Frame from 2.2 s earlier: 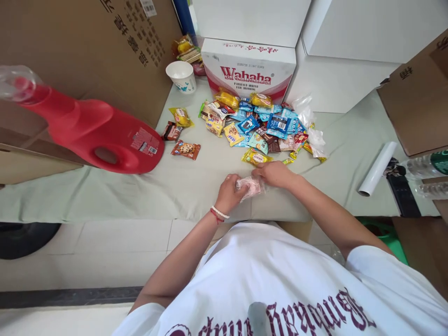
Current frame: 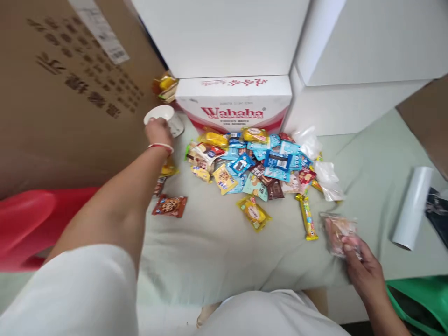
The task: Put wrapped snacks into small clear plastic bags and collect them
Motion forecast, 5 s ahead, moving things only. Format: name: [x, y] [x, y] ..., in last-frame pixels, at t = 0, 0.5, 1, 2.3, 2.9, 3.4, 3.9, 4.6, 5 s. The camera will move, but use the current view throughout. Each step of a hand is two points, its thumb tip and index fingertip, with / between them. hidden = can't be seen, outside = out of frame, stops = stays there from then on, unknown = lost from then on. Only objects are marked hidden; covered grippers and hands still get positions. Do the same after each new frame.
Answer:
pink snack in clear plastic bag: [341, 234] [339, 237] [342, 237] hidden hidden hidden outside [354, 226] [364, 233]
white paper cup: [164, 121] [269, 148] [264, 158] hidden [404, 138] stops
translucent pink plastic bowl: [167, 93] [167, 93] [167, 93] [170, 93] [156, 144] [260, 155] [364, 149] [371, 239] [377, 240]
bunch of pink and yellow wrapped snacks: [167, 88] [167, 88] [167, 88] [168, 86] [152, 137] [254, 156] [238, 172] stops
left hand: [171, 126]/[171, 127] [259, 146]/[252, 154] [280, 163]/[279, 170] [186, 106]/[185, 101] [163, 168]/[161, 169] [232, 174]/[228, 189] [307, 205]/[309, 220] [344, 277]/[359, 269] [257, 269]/[264, 263]

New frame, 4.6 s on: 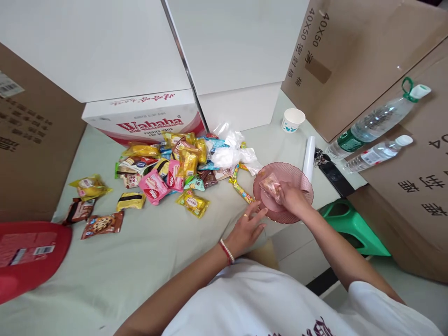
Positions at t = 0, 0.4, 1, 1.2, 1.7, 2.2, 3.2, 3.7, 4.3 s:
pink snack in clear plastic bag: [272, 188] [275, 189] [286, 133] [284, 119] stops
translucent pink plastic bowl: [283, 192] [282, 190] [292, 131] [290, 119] stops
small clear plastic bag: hidden hidden hidden [256, 159] [257, 157] [264, 175] [230, 217] [229, 221] [227, 219]
left hand: [261, 223]/[267, 213] [196, 246]/[200, 239] [187, 255]/[189, 250] [186, 254]/[189, 249] [186, 256]/[188, 250] [182, 256]/[187, 254] [214, 237]/[214, 236] [216, 238]/[218, 238] [198, 241]/[200, 241]
right hand: [280, 186]/[278, 185] [281, 220]/[277, 217] [285, 149]/[283, 145] [285, 133]/[283, 129] [261, 158]/[259, 155] [254, 184]/[256, 181] [221, 232]/[236, 232] [216, 229]/[224, 229] [233, 228]/[238, 224]

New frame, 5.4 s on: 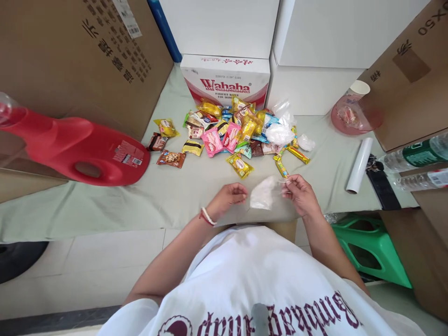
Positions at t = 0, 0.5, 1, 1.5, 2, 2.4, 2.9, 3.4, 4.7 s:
small clear plastic bag: [266, 193] [269, 196] [273, 177] [253, 188] [260, 186] [264, 190] [256, 181] [239, 190] [244, 189]
left hand: [248, 195]/[246, 192] [269, 195]/[262, 201] [266, 174]/[263, 167] [233, 182]/[234, 187] [251, 192]/[249, 176] [261, 185]/[255, 190] [254, 192]/[254, 196] [211, 187]/[210, 193] [223, 201]/[223, 199]
right hand: [284, 183]/[286, 184] [281, 188]/[282, 189] [283, 197]/[284, 199] [269, 188]/[269, 192] [265, 191]/[268, 197] [283, 201]/[284, 209] [261, 189]/[262, 189] [263, 182]/[266, 186] [291, 197]/[287, 199]

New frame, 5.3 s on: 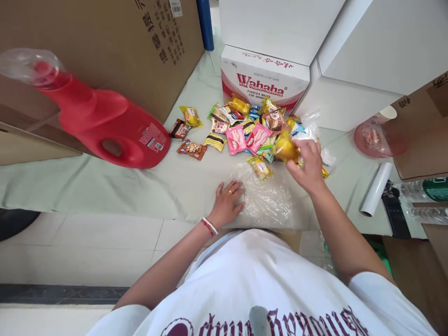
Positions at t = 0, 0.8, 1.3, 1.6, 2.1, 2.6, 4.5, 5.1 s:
small clear plastic bag: [265, 197] [254, 204] [250, 198] [246, 195] [253, 196] [245, 204] [384, 157] [376, 147]
yellow wrapped cake snack: [285, 147] [252, 195] [252, 195] [252, 195] [261, 201] [247, 202] [383, 158] [376, 147]
left hand: [242, 203]/[246, 193] [228, 201]/[219, 205] [237, 225]/[242, 217] [200, 192]/[194, 187] [245, 202]/[252, 198] [228, 210]/[236, 208] [245, 195]/[235, 184] [229, 205]/[224, 198]
right hand: [285, 160]/[285, 144] [279, 228]/[272, 227] [267, 188]/[268, 193] [272, 180]/[270, 179] [251, 176]/[251, 177] [257, 213]/[251, 213] [391, 151]/[406, 147] unknown

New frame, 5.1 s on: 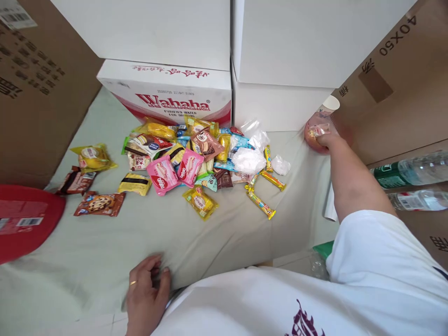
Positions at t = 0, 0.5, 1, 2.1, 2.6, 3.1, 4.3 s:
small clear plastic bag: [326, 148] [319, 139] stops
yellow wrapped cake snack: [326, 148] [319, 139] stops
small clear plastic bag: hidden hidden [249, 168] [219, 265] [210, 270] [213, 272] [231, 267]
left hand: [166, 268]/[160, 258] [161, 275]/[158, 265] [135, 297]/[142, 292] [200, 274]/[197, 269] [194, 287]/[198, 280] [192, 281]/[198, 268] [231, 273]/[230, 264]

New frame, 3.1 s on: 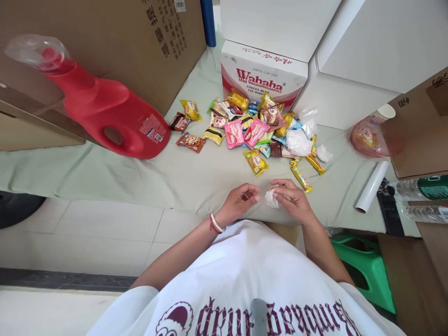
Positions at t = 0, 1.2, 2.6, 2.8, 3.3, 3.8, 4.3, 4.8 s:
small clear plastic bag: [272, 198] [283, 202] [263, 195] [262, 196] [259, 193] [254, 202] [260, 198] [272, 201]
left hand: [261, 196]/[258, 195] [286, 201]/[279, 202] [254, 194]/[247, 196] [257, 197]/[251, 198] [261, 208]/[254, 194] [258, 191]/[256, 192] [256, 183]/[252, 182] [275, 188]/[271, 191]
right hand: [276, 195]/[269, 192] [291, 211]/[284, 212] [285, 193]/[285, 192] [269, 202]/[269, 198] [267, 190]/[266, 191] [262, 202]/[256, 198] [281, 189]/[278, 190] [281, 189]/[278, 188]

